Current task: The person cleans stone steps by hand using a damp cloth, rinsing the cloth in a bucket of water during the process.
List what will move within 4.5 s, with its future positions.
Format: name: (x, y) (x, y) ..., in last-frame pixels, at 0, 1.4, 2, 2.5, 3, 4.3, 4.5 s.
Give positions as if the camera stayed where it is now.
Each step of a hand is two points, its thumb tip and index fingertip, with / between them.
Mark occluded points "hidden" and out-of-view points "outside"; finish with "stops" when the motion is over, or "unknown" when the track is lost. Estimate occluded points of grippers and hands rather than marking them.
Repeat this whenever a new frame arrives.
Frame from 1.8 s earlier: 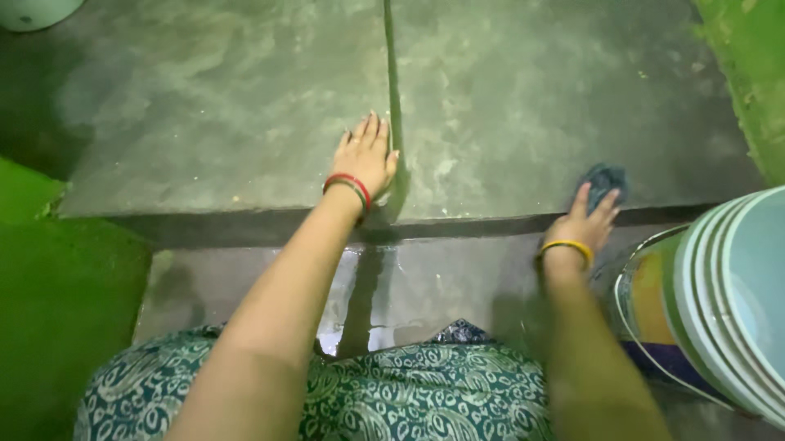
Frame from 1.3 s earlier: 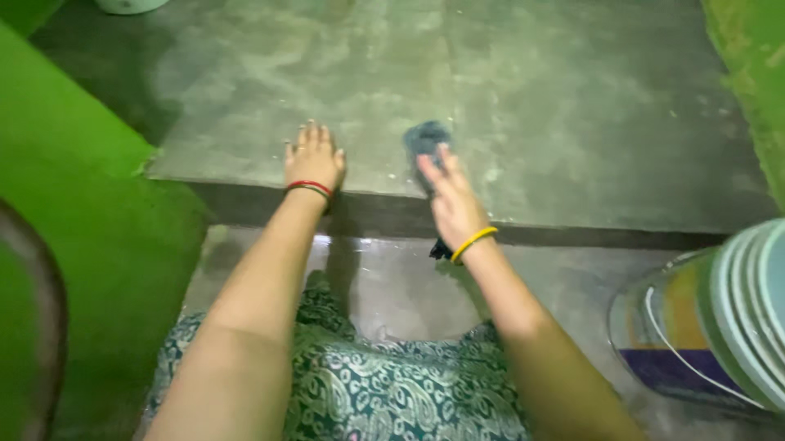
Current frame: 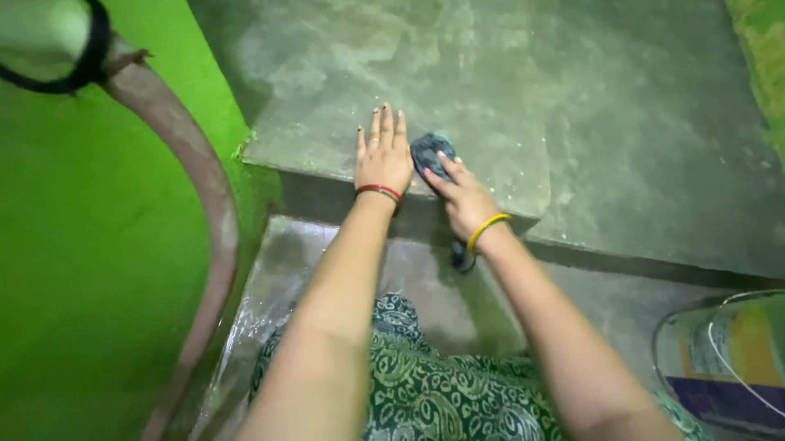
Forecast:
dark blue cleaning cloth: (432, 156) (545, 213) (487, 214) (437, 219) hidden (450, 200) (358, 181)
left hand: (407, 148)/(398, 109) (378, 249)/(378, 196) (381, 288)/(361, 225) (340, 253)/(299, 201) (338, 235)/(290, 195) (345, 229)/(306, 192) (347, 226)/(307, 190)
right hand: (458, 206)/(432, 179) (559, 261)/(540, 228) (507, 255)/(479, 233) (473, 255)/(443, 242) (336, 223)/(314, 203) (446, 245)/(435, 234) (350, 222)/(343, 213)

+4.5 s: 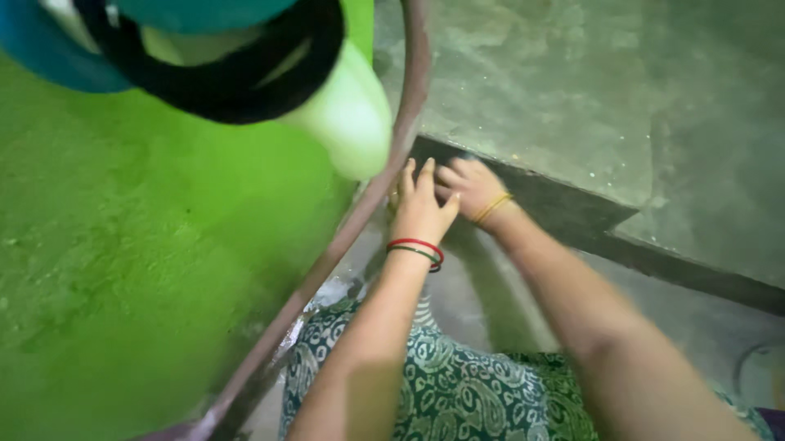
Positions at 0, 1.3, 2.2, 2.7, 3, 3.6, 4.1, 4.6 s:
dark blue cleaning cloth: (464, 162) (547, 201) (523, 209) (434, 161) (491, 211) (432, 167) (585, 233) (469, 143)
right hand: (447, 198)/(442, 189) (557, 228)/(550, 222) (530, 233)/(526, 231) (432, 198)/(423, 192) (502, 237)/(501, 237) (432, 205)/(428, 199) (594, 254)/(587, 250) (486, 166)/(458, 149)

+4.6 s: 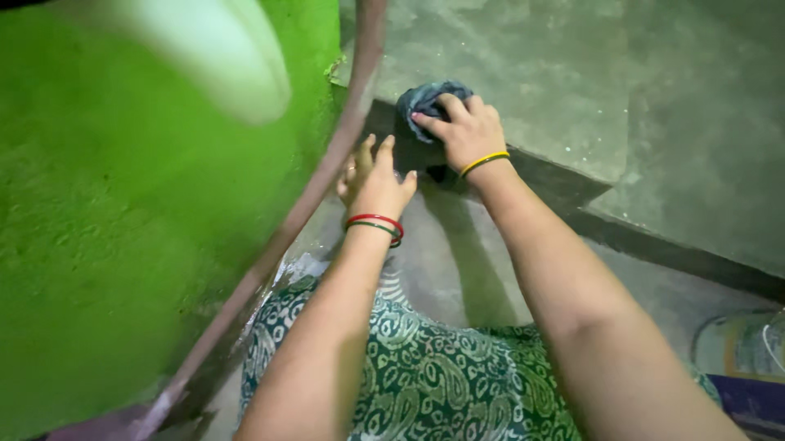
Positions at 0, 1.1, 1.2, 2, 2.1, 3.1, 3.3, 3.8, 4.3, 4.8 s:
dark blue cleaning cloth: (429, 108) (533, 121) (565, 140) (549, 143) (531, 137) (484, 109) (509, 123) (527, 124) (601, 162) (515, 130)
left hand: (413, 178)/(389, 138) (413, 184)/(395, 143) (415, 187)/(400, 144) (429, 199)/(419, 153) (431, 196)/(421, 151) (429, 195)/(420, 147) (428, 195)/(418, 148) (439, 200)/(431, 153) (436, 201)/(429, 155) (432, 201)/(428, 156)
right hand: (446, 132)/(418, 114) (536, 169)/(524, 134) (556, 184)/(549, 149) (537, 166)/(547, 133) (517, 162)/(524, 129) (462, 140)/(463, 103) (505, 153)/(498, 120) (511, 145)/(506, 127) (590, 182)/(586, 164) (537, 168)/(508, 144)

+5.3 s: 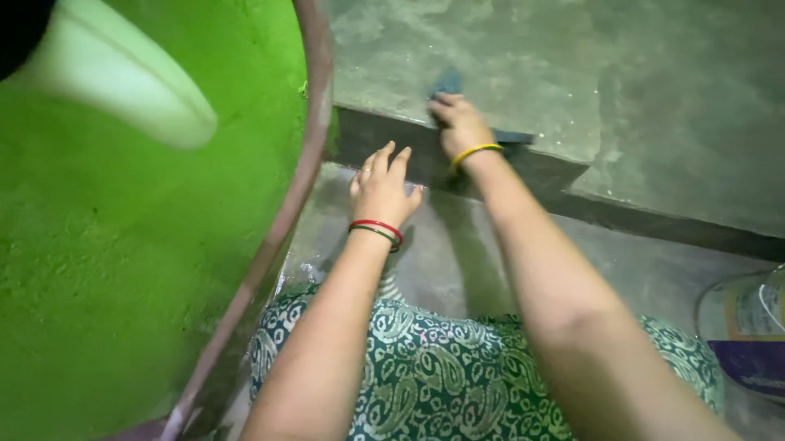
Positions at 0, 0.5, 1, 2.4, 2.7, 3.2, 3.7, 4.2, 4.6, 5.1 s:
dark blue cleaning cloth: (446, 89) (578, 130) (448, 103) (480, 77) (420, 81) (512, 92) (501, 116) (472, 95) (515, 113) (421, 67)
left hand: (419, 192)/(406, 148) (426, 186)/(412, 146) (416, 190)/(404, 149) (416, 172)/(398, 131) (407, 175)/(390, 135) (415, 168)/(397, 127) (417, 176)/(400, 136) (415, 172)/(398, 131) (412, 177)/(396, 135) (413, 168)/(390, 128)
right hand: (454, 129)/(435, 105) (586, 157)/(570, 126) (478, 145)/(442, 120) (472, 97)/(465, 79) (454, 123)/(414, 98) (506, 129)/(498, 99) (536, 149)/(503, 120) (477, 118)/(476, 90) (543, 148)/(514, 122) (408, 79)/(425, 76)

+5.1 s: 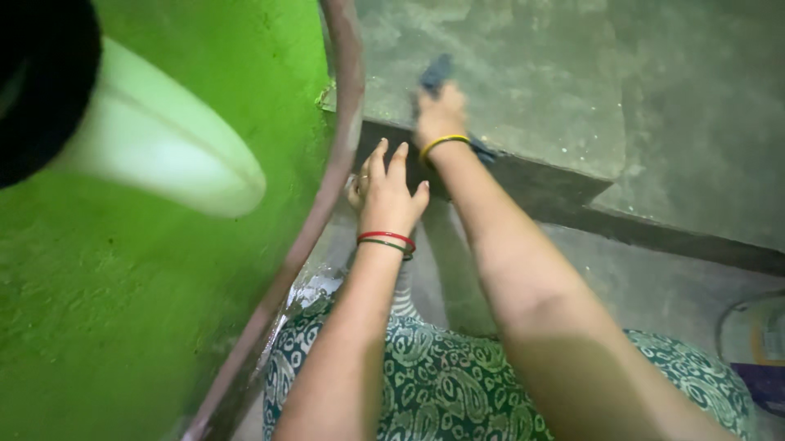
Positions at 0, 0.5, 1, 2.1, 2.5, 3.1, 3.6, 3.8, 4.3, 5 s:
dark blue cleaning cloth: (434, 80) (589, 134) (401, 93) outside outside outside outside outside outside outside
left hand: (424, 187)/(403, 145) (429, 192)/(408, 147) (422, 187)/(405, 146) outside outside outside outside outside outside outside
right hand: (421, 92)/(438, 89) (576, 141)/(594, 137) (397, 126)/(399, 97) outside outside outside outside outside outside outside

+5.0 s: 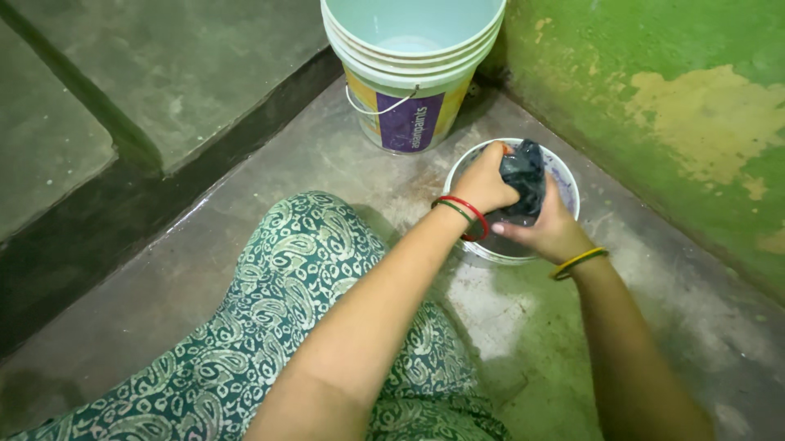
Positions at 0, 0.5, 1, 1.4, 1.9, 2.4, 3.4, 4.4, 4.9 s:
dark blue cleaning cloth: (522, 181) (542, 174) (519, 194) (504, 201) (525, 214) (508, 197) (506, 206) (502, 213) (500, 192)
left hand: (516, 192)/(511, 151) (482, 168)/(524, 124) (505, 179)/(518, 164) (482, 216)/(490, 191) (520, 188)/(532, 181) (490, 205)/(493, 191) (496, 195)/(501, 189) (498, 199)/(497, 194) (478, 209)/(486, 181)
right hand: (504, 225)/(534, 167) (525, 188)/(516, 174) (496, 213)/(501, 189) (493, 218)/(500, 166) (513, 218)/(500, 212) (497, 207)/(510, 178) (491, 218)/(505, 179) (487, 227)/(491, 202) (486, 211)/(503, 172)

